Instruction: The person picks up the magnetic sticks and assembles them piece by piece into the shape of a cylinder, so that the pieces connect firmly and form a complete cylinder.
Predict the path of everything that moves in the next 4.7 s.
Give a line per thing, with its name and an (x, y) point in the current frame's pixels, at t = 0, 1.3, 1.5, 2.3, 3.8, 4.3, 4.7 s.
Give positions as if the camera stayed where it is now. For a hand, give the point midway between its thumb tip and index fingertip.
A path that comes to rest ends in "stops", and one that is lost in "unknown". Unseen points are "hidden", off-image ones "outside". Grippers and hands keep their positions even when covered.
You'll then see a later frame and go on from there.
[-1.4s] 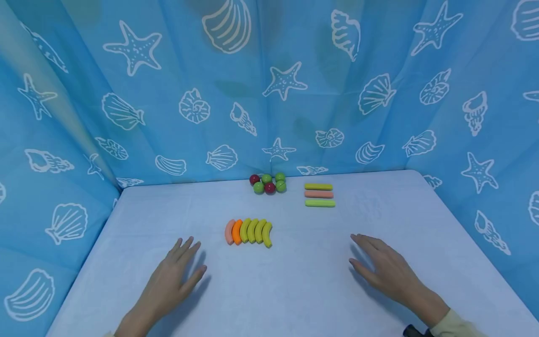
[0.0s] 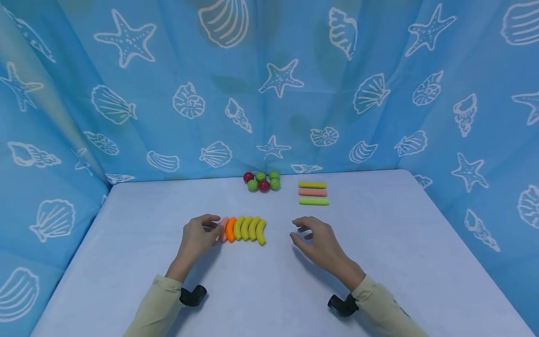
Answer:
pink curved magnetic stick: (222, 228) (224, 228) (223, 229) (223, 228) (222, 228) (215, 232) (218, 239)
green magnetic ball: (275, 184) (275, 184) (275, 184) (272, 184) (283, 194) (292, 206) (295, 214)
right hand: (295, 227) (280, 194) (278, 191) (275, 183) (285, 193) (292, 205) (294, 213)

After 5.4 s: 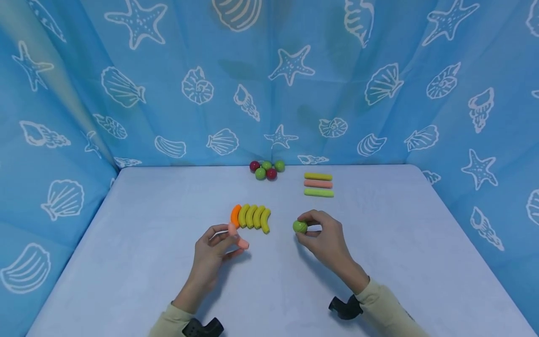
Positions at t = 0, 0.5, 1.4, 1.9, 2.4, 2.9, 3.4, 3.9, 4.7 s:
pink curved magnetic stick: (237, 238) (243, 242) (255, 248) (253, 249) (252, 248) (250, 246) (244, 249) (236, 250) (228, 253)
green magnetic ball: (300, 227) (295, 246) (278, 254) (275, 256) (275, 254) (273, 253) (268, 254) (259, 255) (251, 258)
left hand: (240, 229) (246, 234) (259, 238) (258, 240) (258, 242) (263, 244) (269, 248) (261, 248) (253, 251)
right hand: (300, 225) (296, 244) (278, 252) (276, 253) (276, 253) (275, 251) (269, 253) (275, 247) (268, 217)

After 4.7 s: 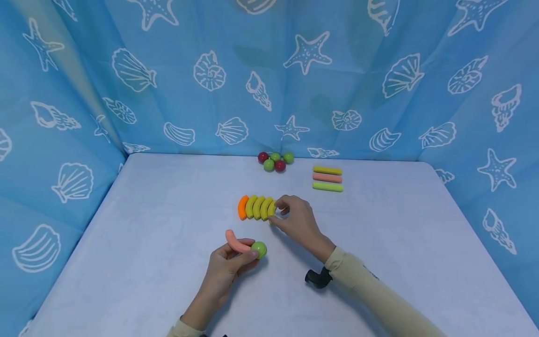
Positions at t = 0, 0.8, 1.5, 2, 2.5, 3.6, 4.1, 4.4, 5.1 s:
pink curved magnetic stick: (236, 244) (238, 245) (244, 246) (244, 246) (243, 245) (242, 246) (244, 246) (247, 244) (256, 240)
green magnetic ball: (259, 250) (260, 250) (266, 252) (266, 252) (265, 252) (263, 253) (266, 252) (269, 250) (279, 247)
yellow curved magnetic stick: (271, 211) (274, 211) (278, 219) (282, 226) (289, 233) hidden (289, 220) (295, 217) (300, 227)
left hand: (261, 243) (264, 243) (269, 243) (269, 243) (269, 242) (268, 244) (269, 244) (273, 242) (282, 239)
right hand: (276, 210) (278, 214) (282, 219) (287, 226) (293, 231) (290, 224) (292, 219) (296, 215) (304, 218)

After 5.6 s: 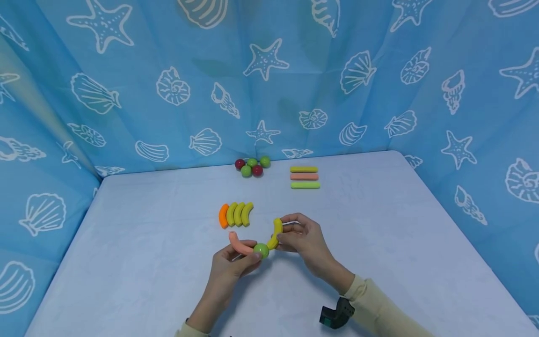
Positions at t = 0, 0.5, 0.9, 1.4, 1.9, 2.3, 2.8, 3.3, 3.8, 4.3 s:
pink curved magnetic stick: (239, 246) (242, 240) (247, 233) (255, 236) (262, 238) stops
green magnetic ball: (261, 251) (260, 253) (257, 252) (255, 259) (256, 258) (257, 257) (252, 259) stops
yellow curved magnetic stick: (276, 234) (281, 245) (279, 256) (272, 272) (274, 273) (274, 276) (266, 279) stops
left hand: (263, 244) (260, 242) (258, 240) (259, 244) (264, 251) (265, 252) (264, 250) (260, 252) stops
right hand: (282, 227) (284, 239) (281, 251) (274, 267) (274, 271) (272, 272) (274, 266) (284, 234) (275, 212) (271, 200)

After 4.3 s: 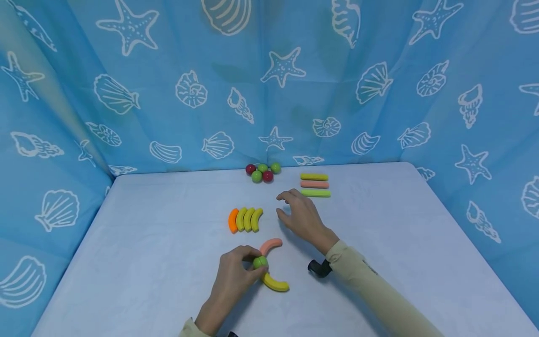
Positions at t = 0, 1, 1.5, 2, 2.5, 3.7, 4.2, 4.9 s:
red magnetic ball: (268, 176) (268, 176) (268, 176) (268, 176) (266, 177) (286, 189) (296, 215) (296, 231)
left hand: (269, 258) (269, 256) (269, 256) (269, 256) (268, 256) (269, 257) (268, 257) (270, 246)
right hand: (281, 204) (276, 187) (272, 181) (270, 176) (267, 178) (285, 190) (294, 214) (294, 230)

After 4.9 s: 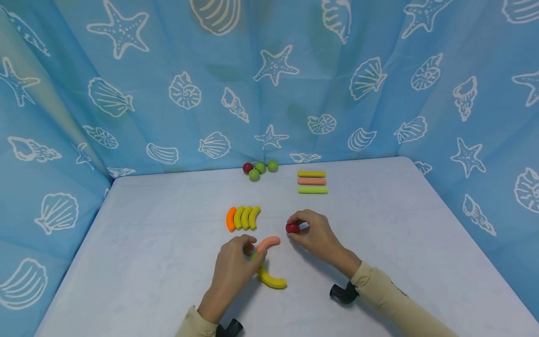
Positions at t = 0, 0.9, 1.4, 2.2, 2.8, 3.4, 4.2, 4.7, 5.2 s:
red magnetic ball: (292, 228) (292, 236) (291, 238) (288, 239) (286, 237) (282, 233) stops
left hand: (267, 244) (276, 239) (274, 238) (274, 238) (262, 244) (267, 258) stops
right hand: (291, 227) (291, 235) (290, 236) (288, 238) (286, 235) (282, 231) (287, 228) (289, 221) (285, 202)

